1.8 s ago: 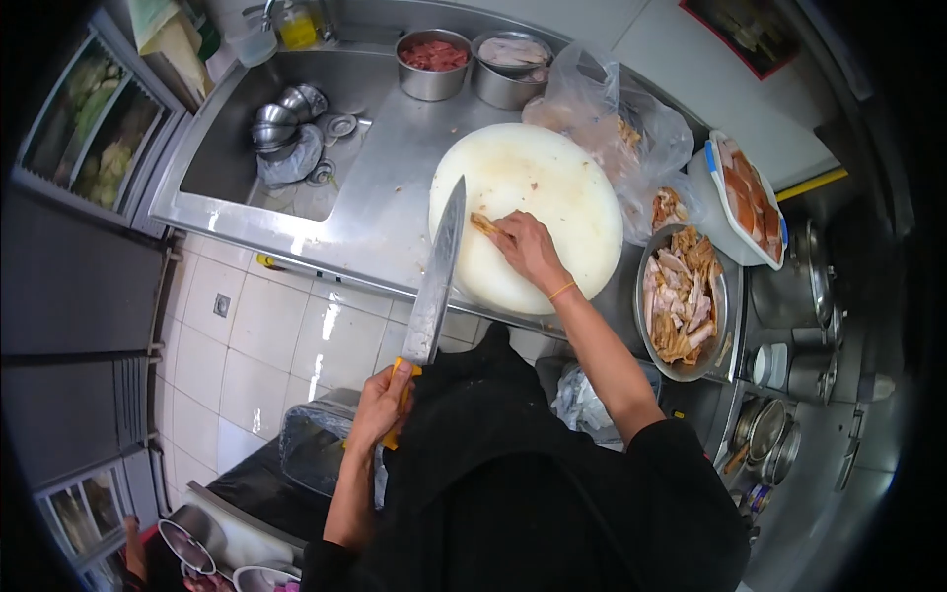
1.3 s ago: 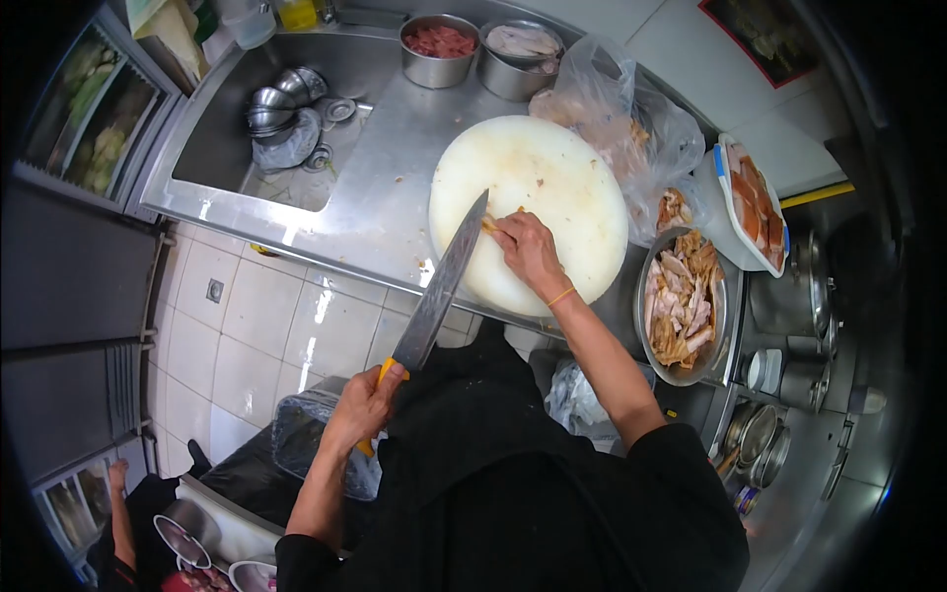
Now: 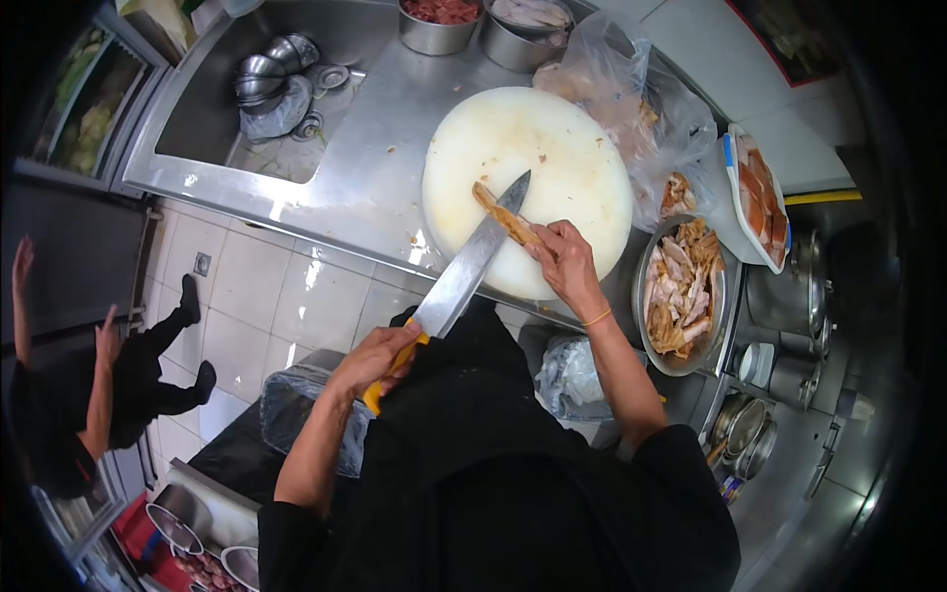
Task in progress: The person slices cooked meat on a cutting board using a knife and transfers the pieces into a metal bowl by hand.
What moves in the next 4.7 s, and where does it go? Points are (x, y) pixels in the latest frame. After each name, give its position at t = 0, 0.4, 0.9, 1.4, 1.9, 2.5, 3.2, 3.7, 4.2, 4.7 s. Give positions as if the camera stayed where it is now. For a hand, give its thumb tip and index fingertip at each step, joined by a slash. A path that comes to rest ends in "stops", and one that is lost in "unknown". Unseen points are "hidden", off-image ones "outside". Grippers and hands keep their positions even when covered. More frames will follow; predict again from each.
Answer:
large knife with yellow handle: (451, 290) (457, 301) (466, 307) (487, 303) (495, 306) (493, 286) (499, 253) (520, 298) (469, 266) (432, 257)
thick strip of cooked pork: (507, 219) (507, 218) (506, 217) (512, 220) (510, 221) (519, 227) (511, 227) (514, 233) (512, 231) (482, 209)
thin browned strip of pork: hidden hidden hidden (515, 237) (508, 235) (601, 202) stops
left hand: (422, 322)/(409, 361) (423, 329)/(409, 367) (431, 334)/(411, 368) (458, 324)/(439, 358) (467, 326)/(445, 360) (450, 361)/(421, 380) (484, 349)/(457, 364) (500, 375)/(475, 393) (460, 362)/(445, 380) (431, 348)/(438, 371)
right hand: (532, 246)/(533, 228) (532, 245)/(534, 229) (532, 245)/(533, 230) (554, 269)/(560, 247) (544, 260)/(550, 249) (609, 225)/(620, 216) (557, 263)/(560, 242) (562, 266)/(573, 249) (560, 250)/(561, 226) (502, 227)/(508, 206)

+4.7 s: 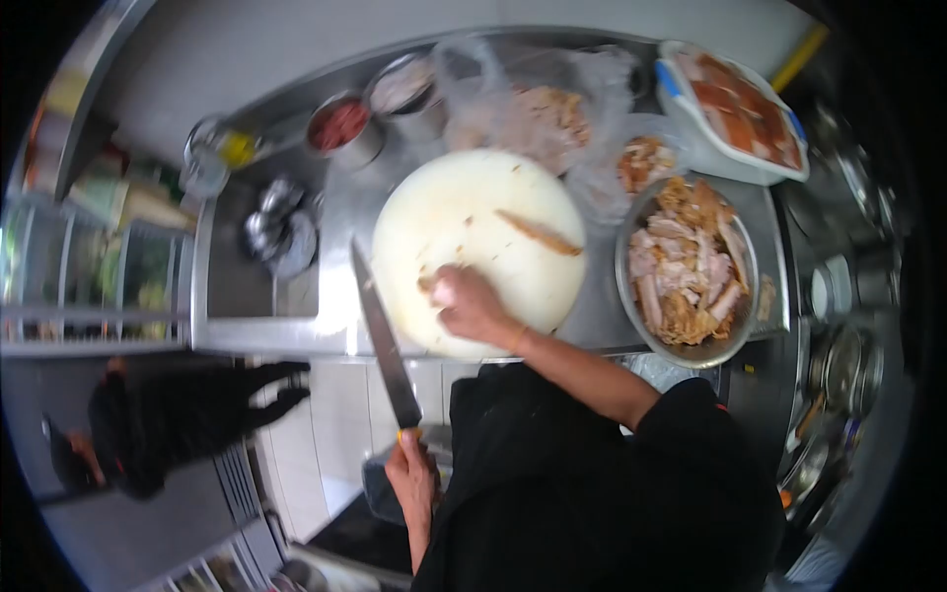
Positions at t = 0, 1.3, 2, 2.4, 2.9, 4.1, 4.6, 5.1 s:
large knife with yellow handle: (389, 360) (445, 339) (443, 365) (451, 360) (463, 378) (480, 352) (484, 341) (481, 361)
thin browned strip of pork: (539, 232) (526, 236) (490, 289) (496, 294) (497, 290) (516, 276) stops
left hand: (403, 430)/(427, 443) (441, 404)/(450, 421) (440, 415)/(440, 446) (429, 421)/(426, 446) (439, 441)/(429, 464) (448, 422)/(441, 448) (455, 409)/(447, 434) (453, 427)/(446, 452)
right hand: (448, 307)/(444, 288) (535, 246)/(536, 235) (512, 293)/(494, 287) (504, 295)/(501, 291) (506, 294)/(502, 292) (528, 280)/(521, 273) (528, 277)/(524, 268) (532, 269)/(530, 261)

